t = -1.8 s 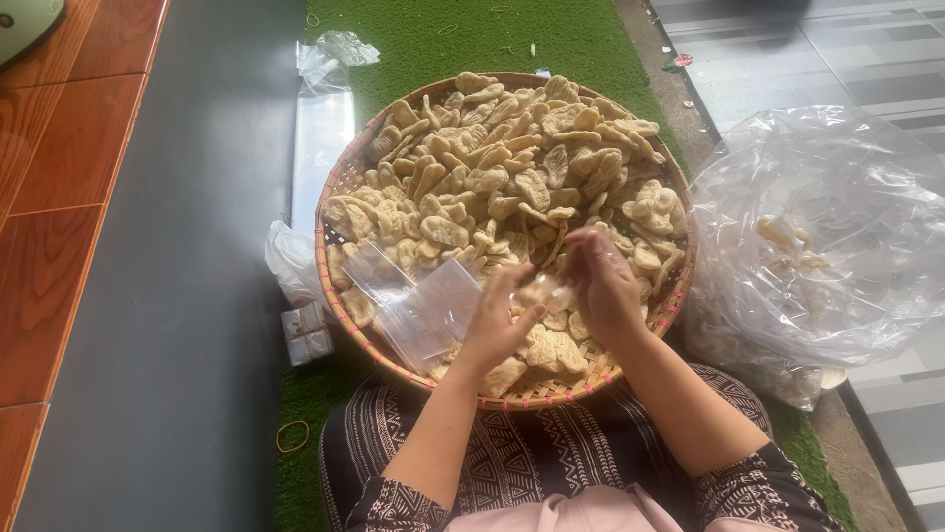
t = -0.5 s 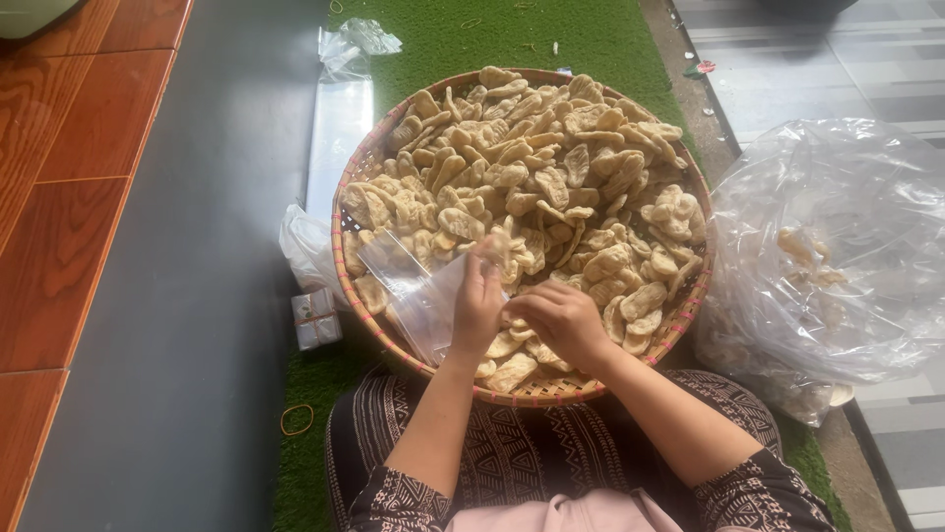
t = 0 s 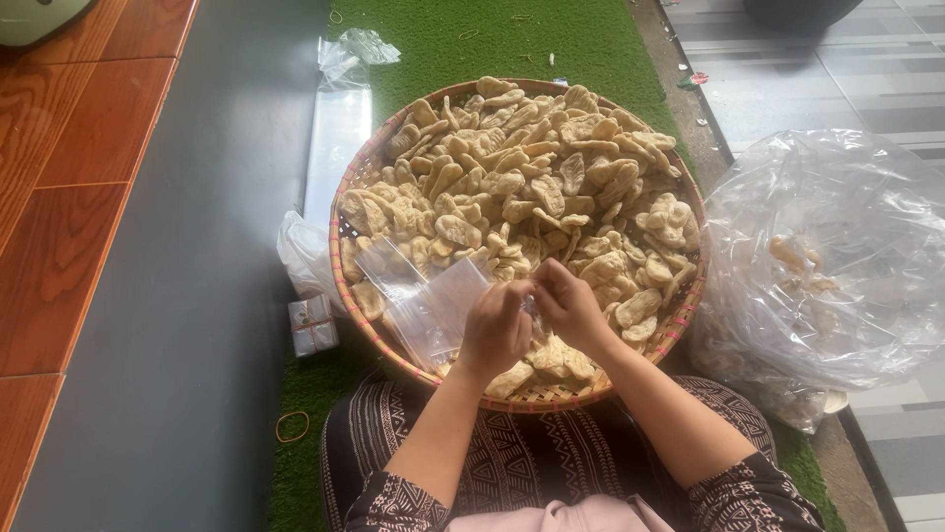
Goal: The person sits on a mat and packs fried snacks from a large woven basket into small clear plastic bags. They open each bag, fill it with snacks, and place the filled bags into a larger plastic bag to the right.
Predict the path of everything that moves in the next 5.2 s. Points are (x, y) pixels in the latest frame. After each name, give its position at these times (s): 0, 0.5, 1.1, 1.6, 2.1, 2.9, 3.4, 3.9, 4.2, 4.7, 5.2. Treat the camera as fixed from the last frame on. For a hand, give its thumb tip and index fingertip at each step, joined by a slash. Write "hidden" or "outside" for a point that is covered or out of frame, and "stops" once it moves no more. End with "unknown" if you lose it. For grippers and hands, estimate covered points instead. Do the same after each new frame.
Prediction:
small clear plastic snack bag: (526, 310) (518, 304) (520, 300) (517, 293) (523, 302) (823, 221) hidden hidden hidden hidden hidden
small clear plastic snack bag: hidden hidden hidden hidden hidden hidden hidden (476, 297) (522, 306) (527, 290) (525, 274)
left hand: (519, 306)/(527, 285) (526, 298)/(520, 275) (522, 289)/(516, 270) (512, 285)/(505, 270) (527, 303)/(523, 300) (442, 279)/(430, 260) (459, 291)/(440, 254) (497, 284)/(494, 286) (531, 305)/(518, 305) (543, 305)/(522, 297) (543, 320)/(531, 299)
right hand: (532, 289)/(534, 290) (527, 286)/(511, 287) (532, 285)/(525, 273) (526, 298)/(525, 281) (528, 306)/(520, 278) (807, 202)/(798, 190) (613, 235)/(623, 207) (520, 303)/(520, 266) (525, 305)/(519, 296) (529, 305)/(531, 302) (551, 279)/(554, 267)

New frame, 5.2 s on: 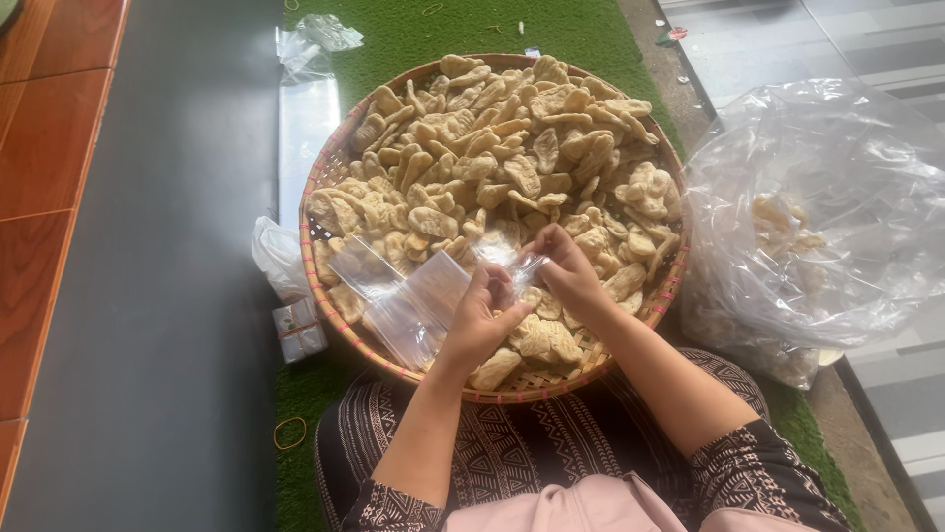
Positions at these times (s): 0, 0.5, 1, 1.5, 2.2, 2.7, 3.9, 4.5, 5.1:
small clear plastic snack bag: (505, 263) (508, 274) (508, 291) (512, 288) (505, 283) (497, 277) (504, 266) (550, 275) (544, 286)
handful of fried snacks: hidden hidden hidden hidden (602, 170) (615, 169) (522, 268) (538, 291) (545, 292)
left hand: (526, 309)/(512, 289) (500, 287)/(485, 258) (486, 282)/(502, 270) (500, 292)/(504, 272) (492, 281)/(505, 263) (485, 274)/(490, 248) (490, 285)/(497, 253) (539, 320)/(531, 318) (542, 315)/(529, 304)
right hand: (533, 265)/(534, 252) (519, 272)/(515, 257) (602, 201)/(608, 186) (577, 198)/(586, 147) (591, 188)/(588, 151) (597, 173)/(592, 166) (513, 277)/(512, 270) (570, 239)/(564, 239) (555, 223)/(536, 242)

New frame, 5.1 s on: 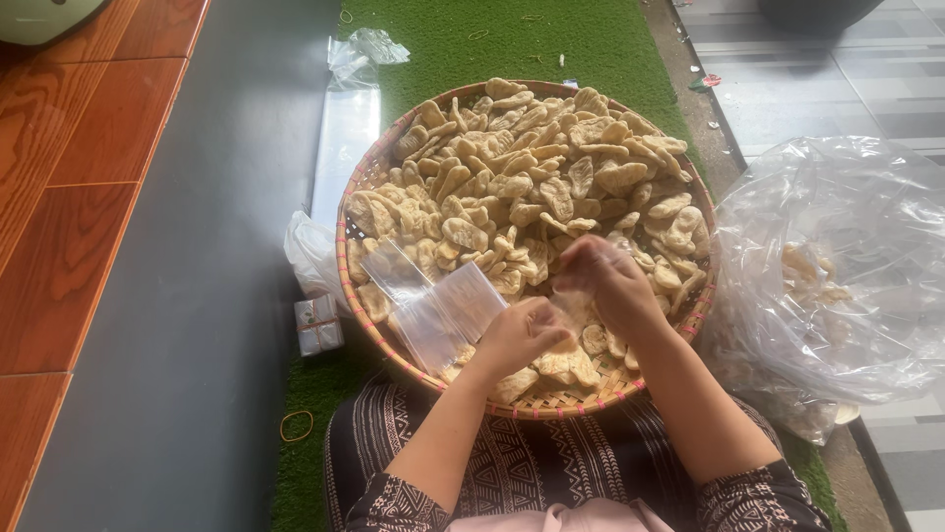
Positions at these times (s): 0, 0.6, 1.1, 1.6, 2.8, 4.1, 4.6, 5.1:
small clear plastic snack bag: (571, 306) (505, 270) (475, 266) (517, 303) (525, 297) (514, 301) (821, 206) hidden
handful of fried snacks: (571, 312) (501, 261) (472, 252) hidden hidden hidden hidden hidden
left hand: (567, 335)/(553, 322) (513, 305)/(528, 301) (476, 278)/(469, 249) (516, 308)/(514, 292) (525, 300)/(517, 279) (507, 292)/(504, 298) (410, 253)/(389, 241) (394, 254)/(386, 247)
right hand: (590, 245)/(568, 262) (509, 328)/(500, 330) (518, 333)/(500, 329) (524, 300)/(527, 295) (528, 293)/(524, 279) (523, 308)/(530, 293) (812, 201)/(812, 202) (703, 215)/(738, 181)

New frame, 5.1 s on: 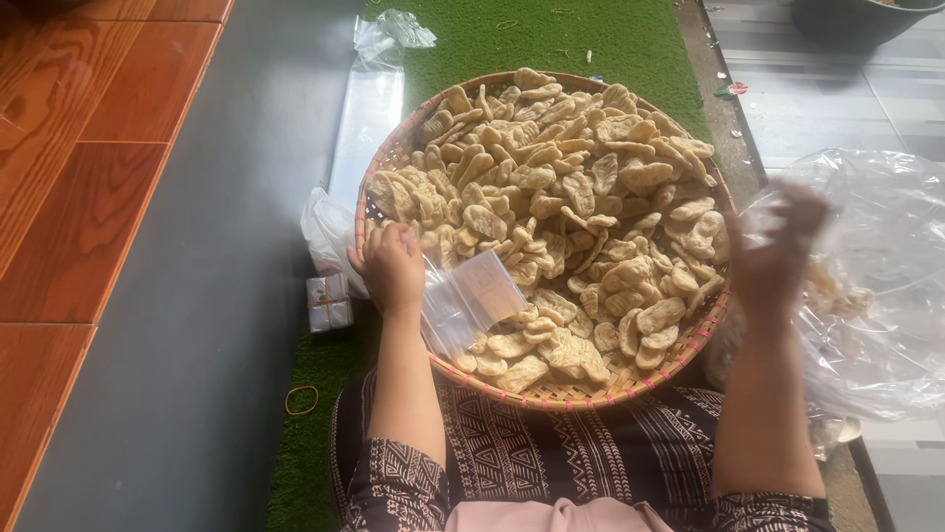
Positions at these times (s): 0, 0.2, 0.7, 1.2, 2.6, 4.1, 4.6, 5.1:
small clear plastic snack bag: hidden (422, 260) (522, 296) (546, 251) (551, 267) (538, 292) (536, 283) (539, 282)
empty clear plastic bag: hidden hidden hidden (453, 263) (422, 252) stops
left hand: (414, 237)/(407, 229) (426, 230)/(420, 232) (529, 279)/(534, 275) (456, 242)/(460, 236) (553, 290)/(552, 297) (520, 278)/(534, 272) stops
right hand: (728, 221)/(767, 189) (620, 256)/(627, 222) (552, 298)/(540, 289) (603, 257)/(598, 263) (567, 294)/(572, 289) (630, 295)/(637, 257) (642, 260)/(641, 244) (622, 268)/(638, 232)

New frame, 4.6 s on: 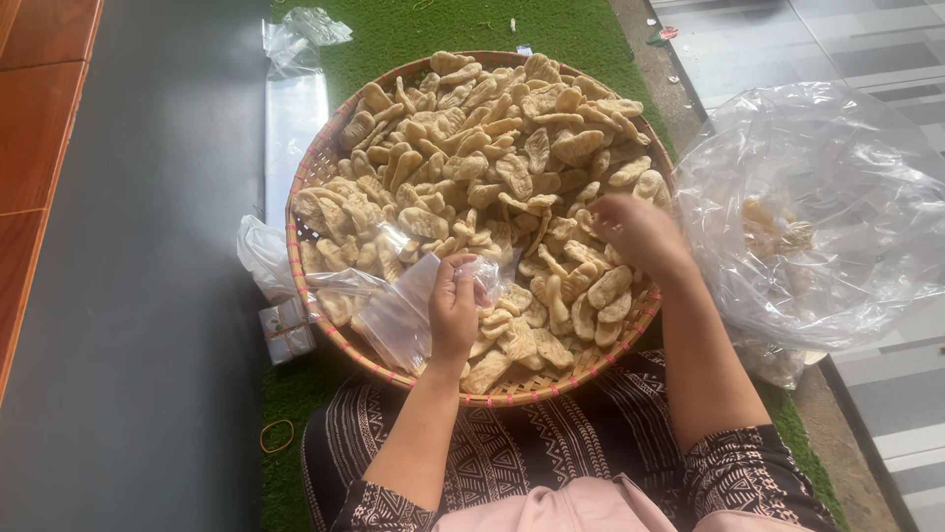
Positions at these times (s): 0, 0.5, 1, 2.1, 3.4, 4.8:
small clear plastic snack bag: (486, 276) (489, 275) (488, 277) (486, 277) (539, 251) (446, 263)
handful of fried snacks: hidden (587, 233) (577, 238) (497, 282) (536, 279) (446, 254)
left hand: (468, 272)/(477, 261) (475, 275)/(481, 262) (475, 275)/(479, 256) (471, 280)/(488, 260) (532, 302)/(525, 312) (444, 263)/(453, 269)
right hand: (589, 233)/(587, 217) (574, 244)/(585, 204) (580, 224)/(580, 210) (496, 313)/(489, 281) (580, 248)/(581, 217) (480, 334)/(468, 330)

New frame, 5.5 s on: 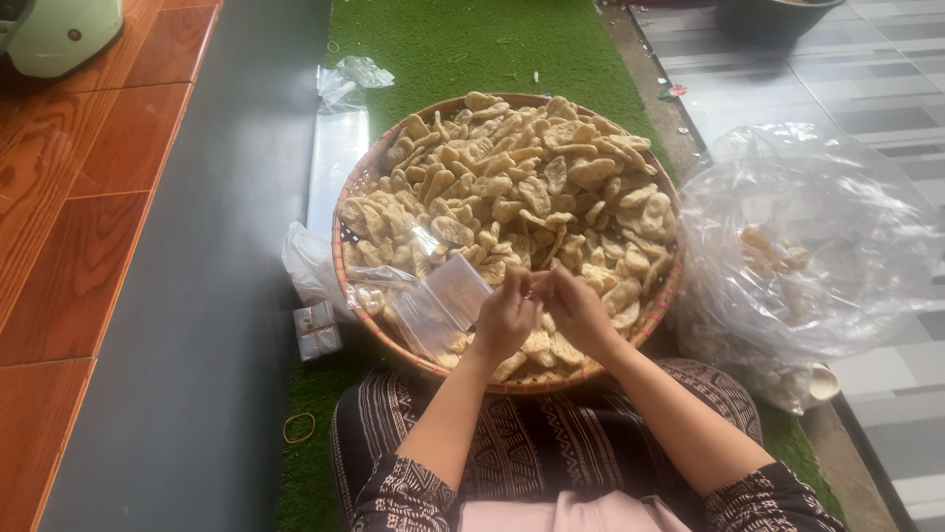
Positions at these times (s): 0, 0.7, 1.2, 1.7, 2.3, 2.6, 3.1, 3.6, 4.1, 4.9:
small clear plastic snack bag: (532, 296) (543, 306) (553, 306) (545, 307) (549, 312) (535, 291) (789, 227) hidden hidden hidden
empty clear plastic bag: (391, 263) (391, 263) (391, 263) (391, 263) (391, 263) (391, 263) (391, 263) (391, 263) (396, 260) (520, 276)
left hand: (533, 291)/(531, 282) (543, 304)/(542, 278) (554, 306)/(544, 284) (548, 303)/(536, 299) (546, 304)/(545, 309) (509, 284)/(510, 291) (501, 281)/(502, 276) (497, 279)/(485, 265) (423, 269)/(408, 240) (542, 281)/(546, 289)
right hand: (539, 294)/(542, 289) (551, 304)/(541, 290) (557, 300)/(557, 291) (555, 307)/(551, 282) (548, 311)/(545, 293) (560, 291)/(564, 293) (762, 245)/(847, 230) (552, 301)/(548, 272) (551, 310)/(544, 281) (556, 310)/(559, 273)

